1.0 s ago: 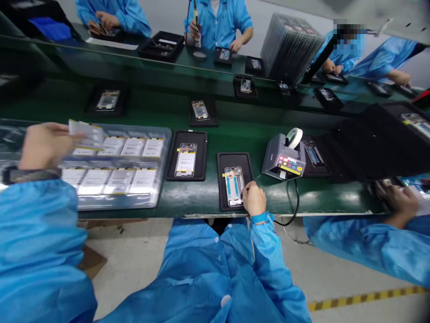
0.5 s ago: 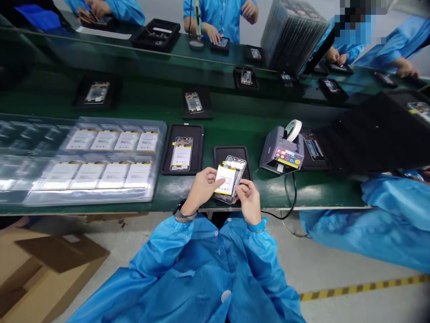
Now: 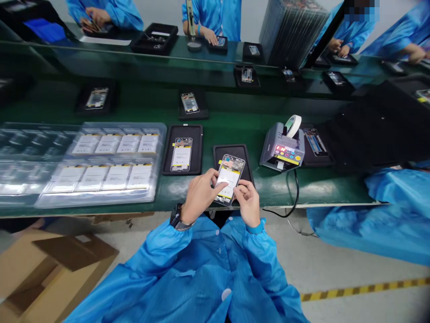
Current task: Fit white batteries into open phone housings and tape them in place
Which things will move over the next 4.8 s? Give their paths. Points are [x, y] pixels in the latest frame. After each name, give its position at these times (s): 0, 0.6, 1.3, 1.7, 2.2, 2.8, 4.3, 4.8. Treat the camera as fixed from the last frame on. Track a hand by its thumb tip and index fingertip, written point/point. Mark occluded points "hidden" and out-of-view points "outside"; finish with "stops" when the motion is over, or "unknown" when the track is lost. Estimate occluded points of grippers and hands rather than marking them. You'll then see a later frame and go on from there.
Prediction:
white battery: [227, 182] [227, 188] [225, 204] [225, 207] [225, 210] [223, 201] [219, 185] [221, 178]
open phone housing: [228, 179] [227, 185] [226, 197] [226, 200] [226, 203] [223, 198] [219, 183] [220, 175]
small piece of white tape: hidden hidden hidden hidden hidden hidden [273, 174] [226, 192]
left hand: [224, 184]/[218, 179] [231, 188]/[227, 180] [231, 190]/[229, 190] [229, 195]/[227, 195] [228, 197]/[227, 199] [226, 185]/[225, 187] [219, 177]/[220, 173] [218, 172]/[219, 164]
right hand: [235, 188]/[238, 184] [232, 194]/[237, 188] [233, 194]/[232, 191] [233, 198]/[234, 193] [232, 200]/[232, 196] [259, 178]/[257, 180] [271, 174]/[272, 179] [227, 192]/[230, 197]

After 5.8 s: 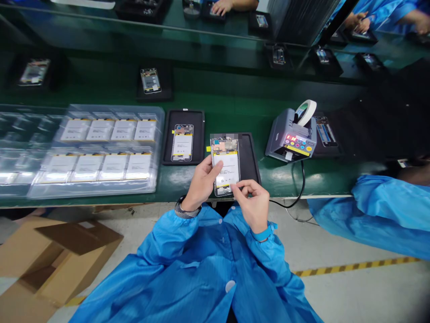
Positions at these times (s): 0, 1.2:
white battery: [226, 169] [237, 168]
open phone housing: [226, 166] [236, 166]
left hand: [225, 163]/[225, 154] [242, 163]/[233, 158]
right hand: [232, 184]/[238, 187] [269, 175]/[267, 178]

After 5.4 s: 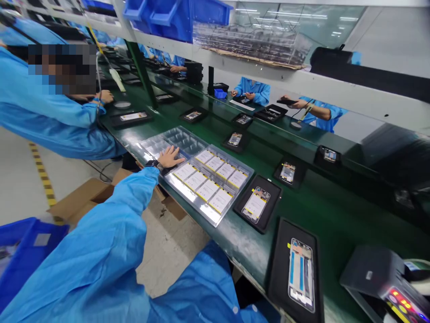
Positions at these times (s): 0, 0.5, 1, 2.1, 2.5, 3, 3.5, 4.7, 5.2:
white battery: hidden [198, 156] [230, 178] [295, 269] [299, 274] [296, 298] [297, 317] [276, 277] [275, 283]
open phone housing: [301, 274] [300, 271] [289, 264] [287, 261] [291, 266] [287, 286] [288, 302] [270, 270] [271, 277]
left hand: [186, 159]/[178, 149] [203, 155]/[199, 154] [244, 182]/[231, 175] [307, 278]/[292, 263] [309, 285]/[297, 254] [320, 299]/[307, 285] [319, 312]/[311, 301] [300, 272]/[287, 266] [290, 268]/[287, 270]

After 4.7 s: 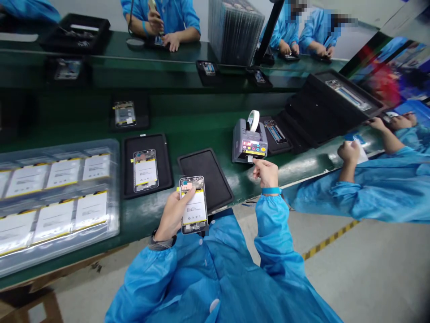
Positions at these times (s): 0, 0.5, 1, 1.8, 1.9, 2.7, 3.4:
white battery: [193, 206] [198, 209] [199, 186] [198, 182] [198, 183] [200, 182] [171, 108]
open phone housing: [193, 204] [198, 206] [198, 182] [197, 178] [197, 179] [199, 177] [171, 107]
small piece of white tape: [251, 160] [250, 160] [217, 192] [199, 197] [199, 198] hidden hidden
left hand: [199, 189]/[196, 192] [196, 192]/[198, 194] [191, 180]/[192, 172] [185, 178]/[187, 169] [185, 178]/[187, 169] [191, 177]/[193, 169] [213, 204]/[196, 186]
right hand: [252, 159]/[254, 166] [250, 157]/[254, 164] [221, 189]/[221, 193] [200, 199]/[203, 201] [199, 199]/[203, 201] [199, 192]/[202, 190] [296, 152]/[291, 161]

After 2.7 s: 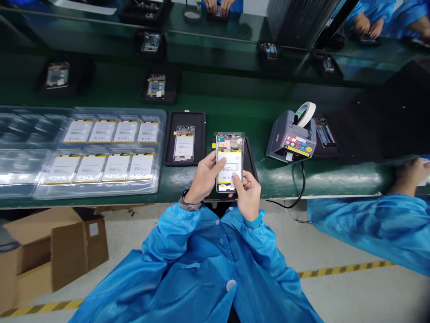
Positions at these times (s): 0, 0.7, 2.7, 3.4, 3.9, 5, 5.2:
white battery: [229, 167] [219, 84] stops
open phone housing: [229, 162] [219, 83] stops
black tray: [236, 166] [241, 168] [221, 84] stops
white battery: hidden hidden hidden [168, 136] [242, 168] [241, 165] [241, 164]
open phone housing: outside outside [238, 173] [239, 165] [245, 164] [247, 158] [248, 156]
black tray: outside outside [235, 173] [231, 165] stops
left hand: [230, 160]/[230, 152] [239, 191]/[226, 170] [141, 126]/[126, 131] [171, 135]/[162, 137] [244, 163]/[233, 164] [242, 165]/[236, 158] [245, 160]/[237, 157]
right hand: [234, 175]/[235, 175] [350, 161]/[339, 171] [232, 199]/[236, 203] [247, 182]/[249, 180] [255, 181]/[252, 176] [251, 176]/[250, 172] [254, 171]/[255, 164]

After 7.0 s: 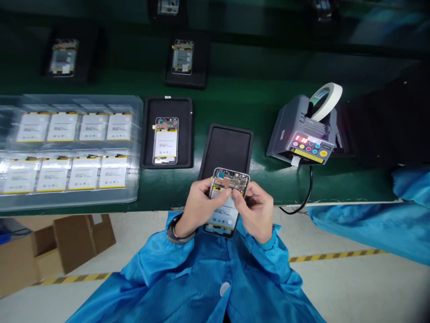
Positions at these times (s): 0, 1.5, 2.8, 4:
white battery: [225, 208] [226, 178] [224, 165] [227, 166]
open phone housing: [226, 201] [227, 175] [224, 161] [228, 164]
small piece of white tape: [295, 161] [297, 163] [230, 187] hidden
left hand: [234, 191]/[230, 189] [230, 172]/[230, 166] [222, 166]/[224, 154] [236, 164]/[231, 154]
right hand: [234, 192]/[233, 195] [300, 160]/[301, 169] [230, 191]/[232, 193] [237, 179]/[237, 180]

